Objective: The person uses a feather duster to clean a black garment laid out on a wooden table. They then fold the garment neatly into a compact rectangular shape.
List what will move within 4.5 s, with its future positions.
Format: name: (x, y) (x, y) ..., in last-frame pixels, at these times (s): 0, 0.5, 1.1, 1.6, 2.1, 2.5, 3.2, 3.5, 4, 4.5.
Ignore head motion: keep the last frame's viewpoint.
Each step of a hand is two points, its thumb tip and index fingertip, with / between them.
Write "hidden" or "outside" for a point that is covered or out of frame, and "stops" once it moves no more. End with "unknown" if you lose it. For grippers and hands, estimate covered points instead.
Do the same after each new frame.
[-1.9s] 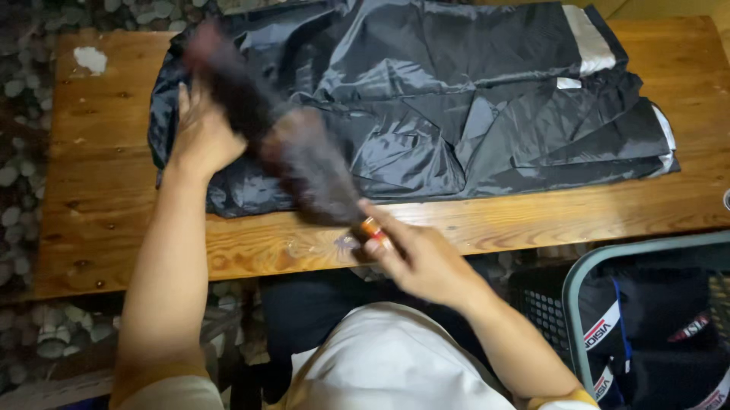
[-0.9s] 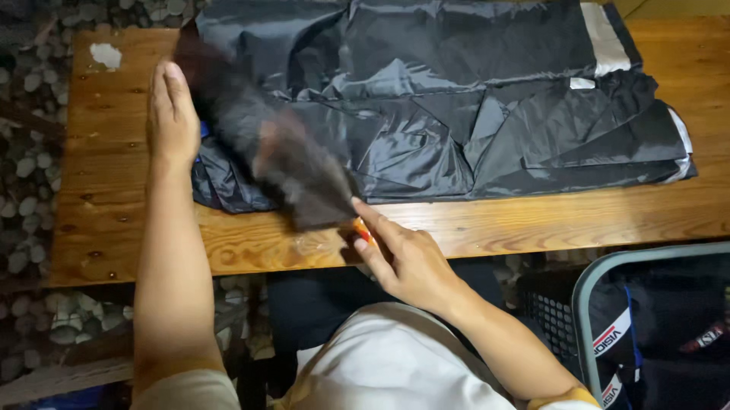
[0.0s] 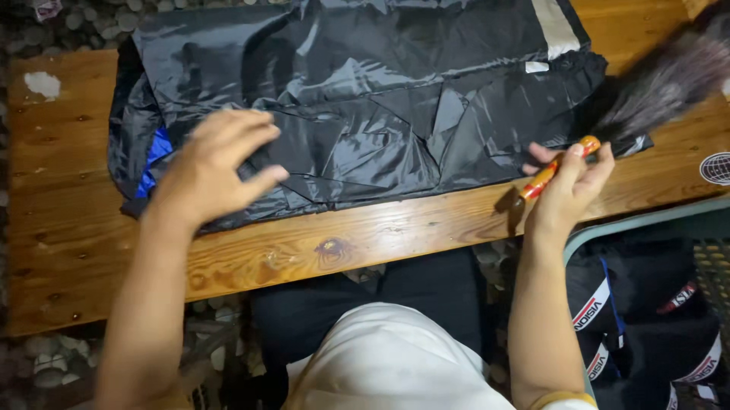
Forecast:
feather duster with orange handle: (639, 100) (620, 90) (627, 89) (626, 85) (611, 81) (607, 87) (504, 93) (294, 166) (385, 128) (588, 84)
black garment with reflective stripe: (371, 108) (385, 112) (391, 110) (386, 110) (377, 105) (380, 101) (370, 105) stops
left hand: (283, 174)/(279, 132) (347, 192)/(351, 168) (316, 29)/(308, 28) (363, 91)/(335, 30) (332, 72)/(318, 64) (342, 94)/(322, 79) (303, 132)/(245, 76) (290, 161)/(239, 110) (300, 153)/(251, 99) (303, 152)/(250, 90)
right hand: (578, 151)/(600, 141) (561, 147)/(577, 141) (562, 149)/(576, 139) (555, 148)/(572, 139) (548, 148)/(565, 139) (555, 148)/(570, 138) (458, 196)/(481, 163) (374, 252)/(362, 210) (402, 230)/(406, 189) (528, 167)/(556, 148)

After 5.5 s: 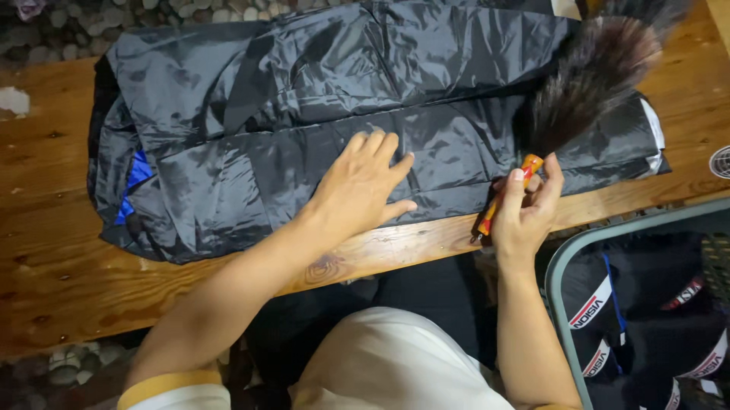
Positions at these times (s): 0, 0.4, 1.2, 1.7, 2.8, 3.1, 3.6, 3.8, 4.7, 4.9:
feather duster with orange handle: (584, 85) (591, 89) (617, 86) (414, 146) (336, 166) (558, 136) (295, 204) (417, 154) (513, 34) (522, 38)
black garment with reflective stripe: (365, 120) (373, 123) (370, 119) (341, 117) (385, 103) (339, 113) stops
left hand: (408, 212)/(410, 160) (354, 202)/(366, 172) (333, 75)/(309, 75) (328, 47)/(296, 47) (140, 93)/(98, 77) (135, 159)/(139, 172) (213, 220)/(183, 167) (213, 220)/(182, 169) (199, 173)/(169, 137) (225, 102)/(195, 50)
right hand: (520, 175)/(548, 155) (526, 177)/(550, 158) (525, 188)/(561, 170) (448, 264)/(461, 231) (406, 286)/(407, 247) (503, 259)/(528, 230) (389, 318)/(384, 274) (445, 264)/(453, 231) (473, 135)/(508, 97) (486, 129)/(509, 106)

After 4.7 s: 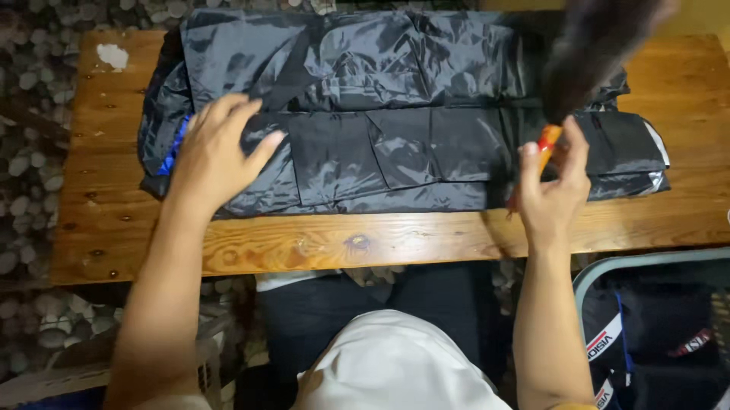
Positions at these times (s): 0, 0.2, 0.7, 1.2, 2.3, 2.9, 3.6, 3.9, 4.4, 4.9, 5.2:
feather duster with orange handle: (584, 63) (585, 70) (604, 69) (625, 76) (504, 125) (396, 127) (563, 65) (585, 72) (609, 73) (708, 118) (648, 110)
black garment with reflective stripe: (399, 114) (399, 114) (409, 115) (457, 104) (448, 116) (448, 116) (448, 116) (425, 108) (423, 106) (433, 146) (418, 157)
left hand: (278, 141)/(261, 104) (315, 83)/(299, 35) (376, 39)/outside (391, 51)/(395, 36) (357, 215)/(361, 179) (356, 215)/(359, 182) (306, 82)/(297, 35) (335, 45)/outside (351, 31)/(346, 5) (357, 162)/(366, 143) (360, 223)/(349, 169)
right hand: (530, 147)/(570, 116) (539, 146)/(562, 128) (545, 143)/(568, 128) (558, 147)/(586, 134) (512, 213)/(518, 191) (422, 240)/(420, 199) (525, 151)/(551, 122) (537, 151)/(563, 132) (554, 149)/(578, 131) (613, 182)/(650, 172) (575, 211)/(601, 193)

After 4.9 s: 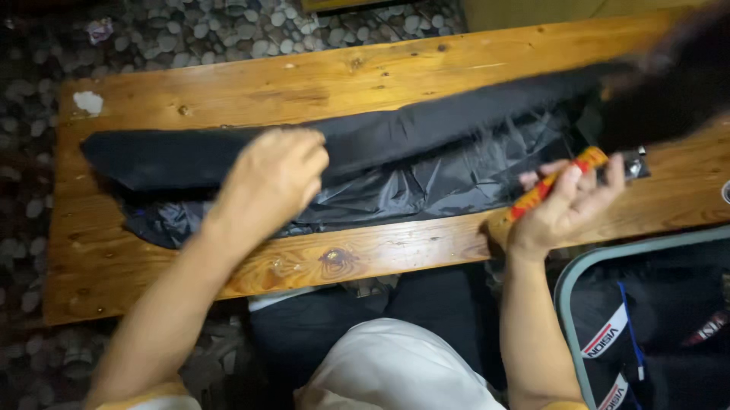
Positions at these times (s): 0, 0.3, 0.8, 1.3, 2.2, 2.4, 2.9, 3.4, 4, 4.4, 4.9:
feather duster with orange handle: (662, 97) (587, 100) (257, 242) (482, 159) (646, 61) (658, 66) (647, 72) stops
left hand: (316, 180)/(320, 161) (326, 239)/(309, 187) (268, 232)/(243, 215) (280, 221)/(258, 195) (209, 198)/(192, 178) (198, 179)/(172, 164) (271, 144)/(244, 108) (169, 165)/(147, 142) (156, 163)/(148, 165) (151, 162)/(135, 157) (156, 170)/(144, 158)
right hand: (577, 172)/(613, 158) (537, 206)/(562, 185) (363, 317)/(347, 286) (464, 247)/(480, 222) (646, 126)/(663, 119) (649, 137)/(669, 129) (502, 118)/(511, 85) (529, 109)/(543, 83) (602, 126)/(617, 150) (635, 107)/(628, 121) (665, 115)/(632, 122)

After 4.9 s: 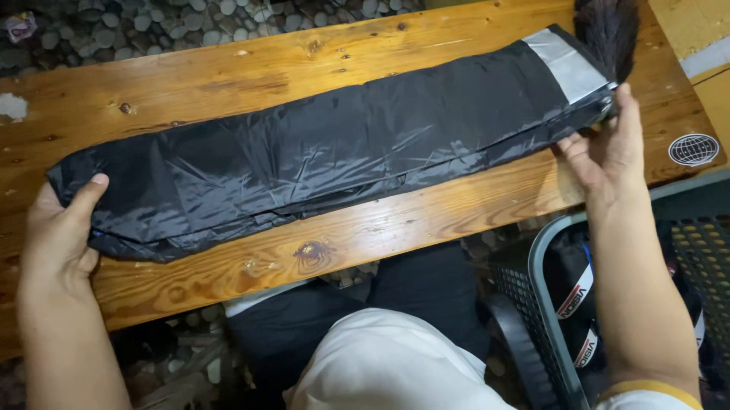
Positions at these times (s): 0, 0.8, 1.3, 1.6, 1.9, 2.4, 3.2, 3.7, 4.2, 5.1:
feather duster with orange handle: (607, 40) (607, 40) (607, 40) (607, 40) (607, 40) (607, 40) (607, 40) (607, 40) (607, 40) (257, 189)
black garment with reflective stripe: (336, 150) (347, 188) (313, 237) (353, 264) (355, 200) (338, 146) (316, 151) (307, 33) (342, 123) (282, 141)
left hand: (104, 177)/(88, 165) (169, 285)/(168, 205) outside/(430, 356) outside/(522, 325) (560, 304)/(557, 174) (360, 131)/(353, 74) (145, 156)/(114, 122) (69, 98)/(17, 113) (167, 215)/(167, 173) (115, 184)/(96, 159)
right hand: (620, 83)/(590, 94) (473, 112)/(482, 108) (346, 160)/(326, 117) (403, 130)/(383, 109) (541, 87)/(497, 81) (644, 48)/(556, 63) (467, 109)/(461, 74) (564, 39)/(573, 5) (605, 101)/(610, 66) (334, 297)/(323, 272)

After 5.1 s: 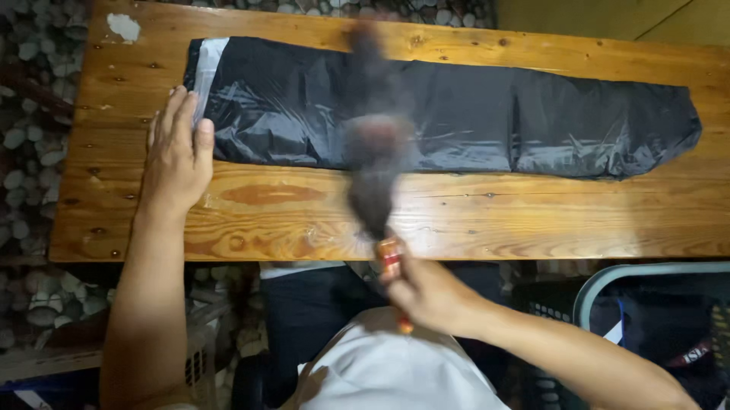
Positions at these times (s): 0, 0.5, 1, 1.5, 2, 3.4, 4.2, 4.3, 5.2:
feather duster with orange handle: (376, 159) (247, 176) (456, 139) (433, 172) (390, 174) (479, 146) (617, 101) (687, 91) (716, 111)
left hand: (209, 124)/(196, 96) (182, 141)/(159, 103) (229, 140)/(206, 106) (227, 140)/(205, 107) (213, 129)/(200, 103) (208, 132)/(186, 106) (216, 140)/(188, 109) (217, 140)/(189, 110) (290, 176)/(290, 129)
right hand: (387, 284)/(378, 258) (330, 256)/(337, 213) (452, 234)/(458, 201) (459, 273)/(460, 234) (412, 291)/(410, 251) (461, 262)/(463, 237) (597, 179)/(613, 151) (643, 157)/(668, 138) (581, 174)/(576, 130)

